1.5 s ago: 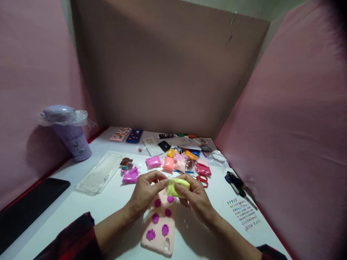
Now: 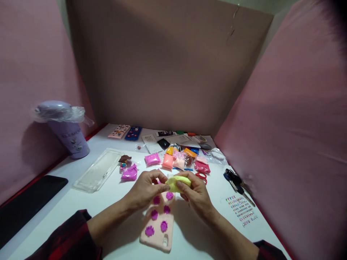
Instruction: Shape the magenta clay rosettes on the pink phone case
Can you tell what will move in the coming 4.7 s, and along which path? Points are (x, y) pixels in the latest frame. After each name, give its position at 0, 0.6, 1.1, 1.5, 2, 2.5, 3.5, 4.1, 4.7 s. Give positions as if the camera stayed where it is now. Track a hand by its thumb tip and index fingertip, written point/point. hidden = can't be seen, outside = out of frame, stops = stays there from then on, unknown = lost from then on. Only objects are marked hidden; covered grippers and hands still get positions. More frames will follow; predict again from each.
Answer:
yellow clay packet: (178, 183) (178, 180) (178, 180) (178, 180) (178, 180) (179, 182) (179, 188) (182, 190) (181, 190)
left hand: (171, 186)/(167, 185) (168, 179)/(165, 184) (170, 180)/(167, 185) (170, 181)/(165, 187) (166, 180)/(167, 177) (167, 181)/(167, 181) (171, 182)/(169, 188) (171, 184)/(170, 188) (168, 190)/(169, 191)
right hand: (178, 181)/(176, 181) (179, 179)/(177, 178) (179, 178)/(178, 178) (179, 178)/(177, 178) (179, 178)/(177, 178) (179, 178)/(177, 178) (173, 188)/(172, 184) (176, 182)/(177, 187) (176, 182)/(175, 184)

